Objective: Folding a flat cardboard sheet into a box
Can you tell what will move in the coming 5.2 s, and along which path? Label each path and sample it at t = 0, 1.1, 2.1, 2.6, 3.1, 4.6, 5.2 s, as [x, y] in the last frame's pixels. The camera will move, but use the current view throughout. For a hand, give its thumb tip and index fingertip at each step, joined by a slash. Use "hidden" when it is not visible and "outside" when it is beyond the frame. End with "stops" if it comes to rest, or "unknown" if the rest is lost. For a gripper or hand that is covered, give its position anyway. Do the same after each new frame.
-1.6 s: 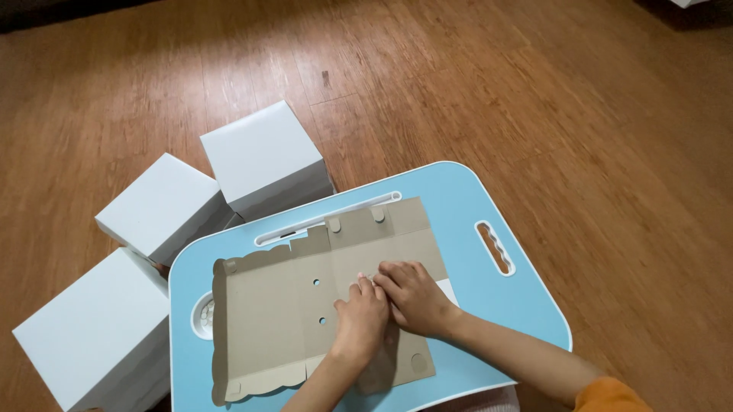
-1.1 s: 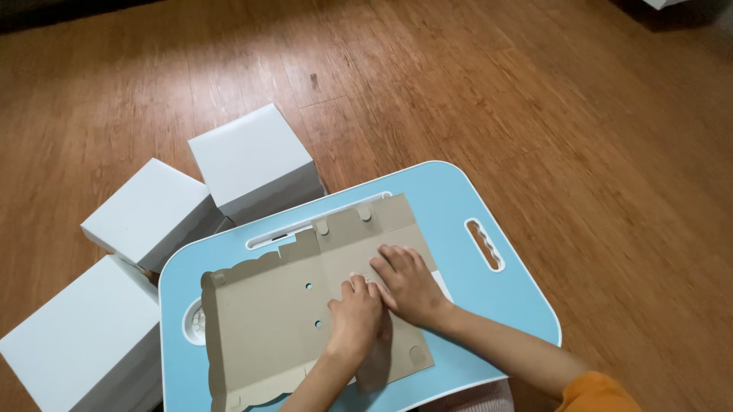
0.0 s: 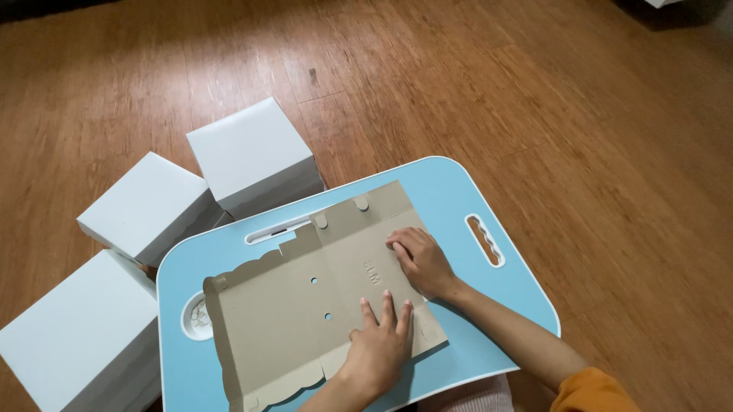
die-cut cardboard box sheet: [321, 298] [318, 295] [319, 294] [326, 287] [326, 286] [334, 269] [339, 266]
left hand: [393, 361]/[405, 303] [380, 296]/[372, 263] [421, 339]/[396, 289] [418, 322]/[407, 282] [433, 327]/[400, 279] [392, 303]/[369, 256] [408, 300]/[374, 246]
right hand: [395, 244]/[388, 245] [381, 264]/[375, 247] [377, 271]/[371, 254] [376, 290]/[362, 259] [374, 290]/[362, 259] [376, 288]/[366, 253] [373, 287]/[356, 254]

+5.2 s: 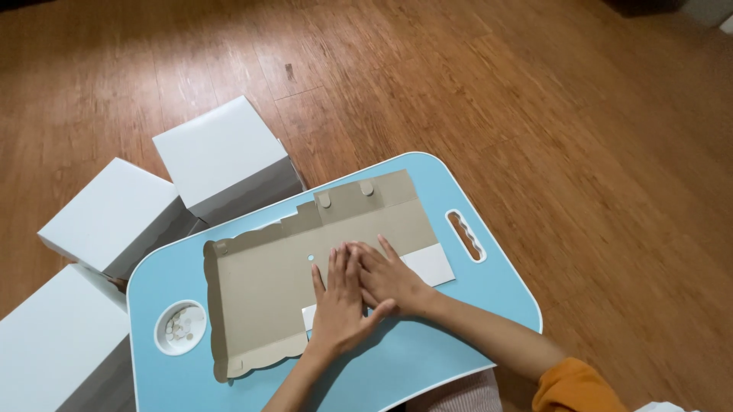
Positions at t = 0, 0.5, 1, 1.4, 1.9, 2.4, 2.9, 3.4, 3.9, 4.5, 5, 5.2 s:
die-cut cardboard box sheet: [318, 269] [323, 266] [327, 259] [329, 257] [328, 254] [328, 252] [327, 254] [326, 255] [327, 254] [328, 254] [338, 258] [345, 279]
left hand: [390, 301]/[353, 247] [339, 258]/[310, 241] [311, 350]/[306, 285] [287, 304]/[298, 303] [310, 300]/[306, 269] [289, 296]/[272, 263] [265, 307]/[235, 276] [205, 359]/[221, 318] [212, 329]/[212, 323] [228, 331]/[218, 317] [267, 302]/[225, 291] [266, 290]/[226, 276]
right hand: [355, 289]/[336, 256] [350, 328]/[335, 309] [356, 316]/[334, 302] [354, 316]/[333, 301] [353, 316]/[331, 301] [353, 316]/[330, 302] [353, 315]/[330, 301] [356, 315]/[332, 302] [355, 315]/[331, 301] [354, 316]/[330, 301] [357, 347]/[328, 310] [362, 378]/[325, 332]

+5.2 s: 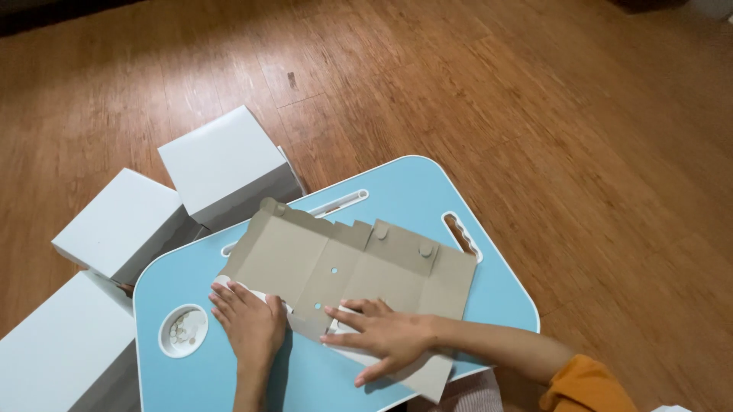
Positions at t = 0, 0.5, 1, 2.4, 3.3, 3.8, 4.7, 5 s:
die-cut cardboard box sheet: [344, 284] [376, 287] [378, 300] [376, 305] [374, 303] stops
left hand: [268, 296]/[229, 282] [330, 217]/[295, 201] [358, 228]/[328, 202] [360, 227]/[331, 203] [356, 223]/[328, 200] [353, 219]/[327, 199] [348, 219]/[318, 200] [346, 218]/[316, 198]
right hand: [358, 382]/[323, 337] [346, 358]/[323, 313] [375, 248]/[372, 223] [377, 234]/[376, 207] [370, 225]/[379, 194] [365, 243]/[377, 206] [360, 229]/[363, 191] [360, 251]/[360, 203]

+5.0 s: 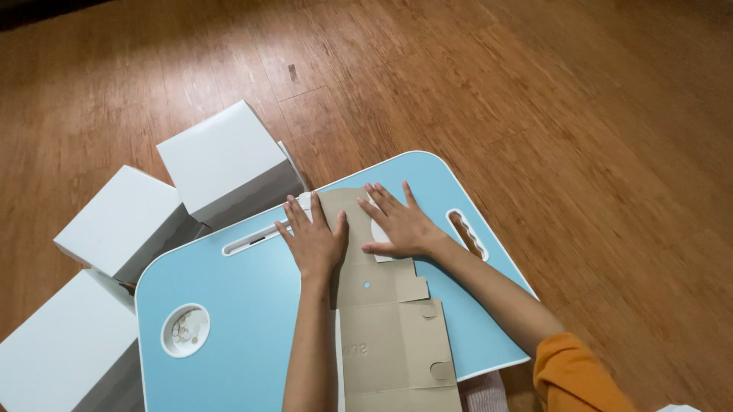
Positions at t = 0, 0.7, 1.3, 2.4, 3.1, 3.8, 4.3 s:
left hand: [344, 214]/[313, 195] [337, 215]/[312, 187] [334, 202]/[308, 186] stops
right hand: [358, 248]/[358, 200] [358, 251]/[353, 206] [353, 214]/[354, 185] [397, 247]/[373, 230] [355, 298]/[356, 245] [345, 288]/[345, 239] [342, 315]/[336, 260]

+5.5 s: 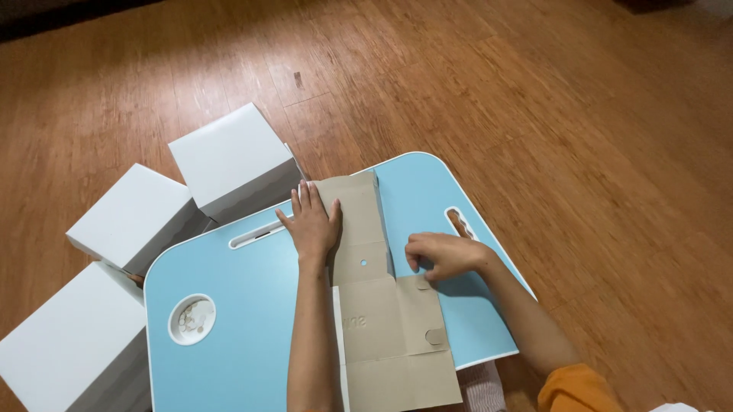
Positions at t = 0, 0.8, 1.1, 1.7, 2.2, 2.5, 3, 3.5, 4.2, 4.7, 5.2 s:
die-cut cardboard box sheet: [368, 284] [363, 284] [363, 284] [363, 282] [361, 276] [349, 266] [345, 265] [346, 265] [347, 267] [347, 269] [356, 282]
left hand: [337, 200]/[313, 185] [338, 200]/[314, 185] [339, 200]/[314, 185] [335, 199]/[311, 182] [328, 194]/[305, 179] [305, 192]/[283, 183] [298, 195]/[278, 188] [300, 195]/[280, 187] [306, 197]/[284, 186] [317, 200]/[289, 187] [341, 210]/[312, 191]
right hand: [432, 276]/[420, 271] [359, 314]/[353, 258] [351, 313]/[342, 266] [351, 319]/[341, 278] [352, 359]/[335, 317] [380, 345]/[351, 293] [409, 328]/[385, 283] [393, 367]/[368, 340] [354, 397]/[336, 348] [347, 356]/[333, 318] [379, 388]/[363, 344]

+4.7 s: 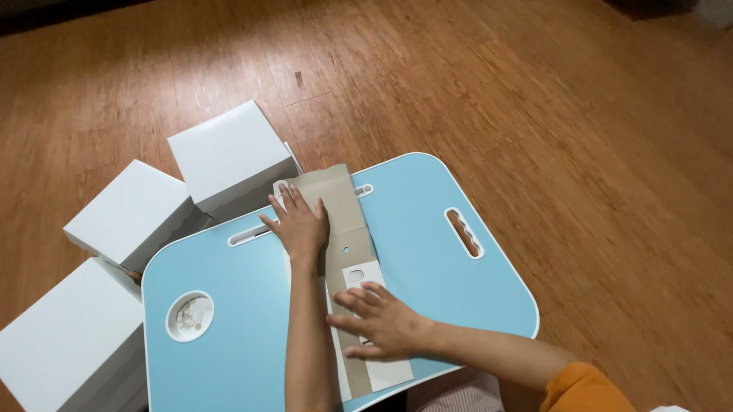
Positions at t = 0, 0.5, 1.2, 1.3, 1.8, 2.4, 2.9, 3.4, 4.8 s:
die-cut cardboard box sheet: [347, 269] [356, 282] [339, 301] [332, 302] [323, 300] [327, 293] [338, 284] [328, 284] [331, 266]
left hand: [317, 199]/[290, 186] [342, 210]/[312, 191] [358, 228]/[355, 210] [355, 244]/[357, 224] outside/[313, 383] [320, 410]/[307, 378] [347, 362]/[340, 342] [348, 386]/[358, 336] [334, 358]/[376, 315]
right hand: [346, 356]/[333, 318] [378, 389]/[363, 344] [351, 398]/[354, 388] [349, 395]/[355, 387] [350, 390]/[356, 386] [354, 389]/[368, 384] [363, 380]/[371, 374] [361, 373]/[373, 369] [355, 354]/[369, 355]

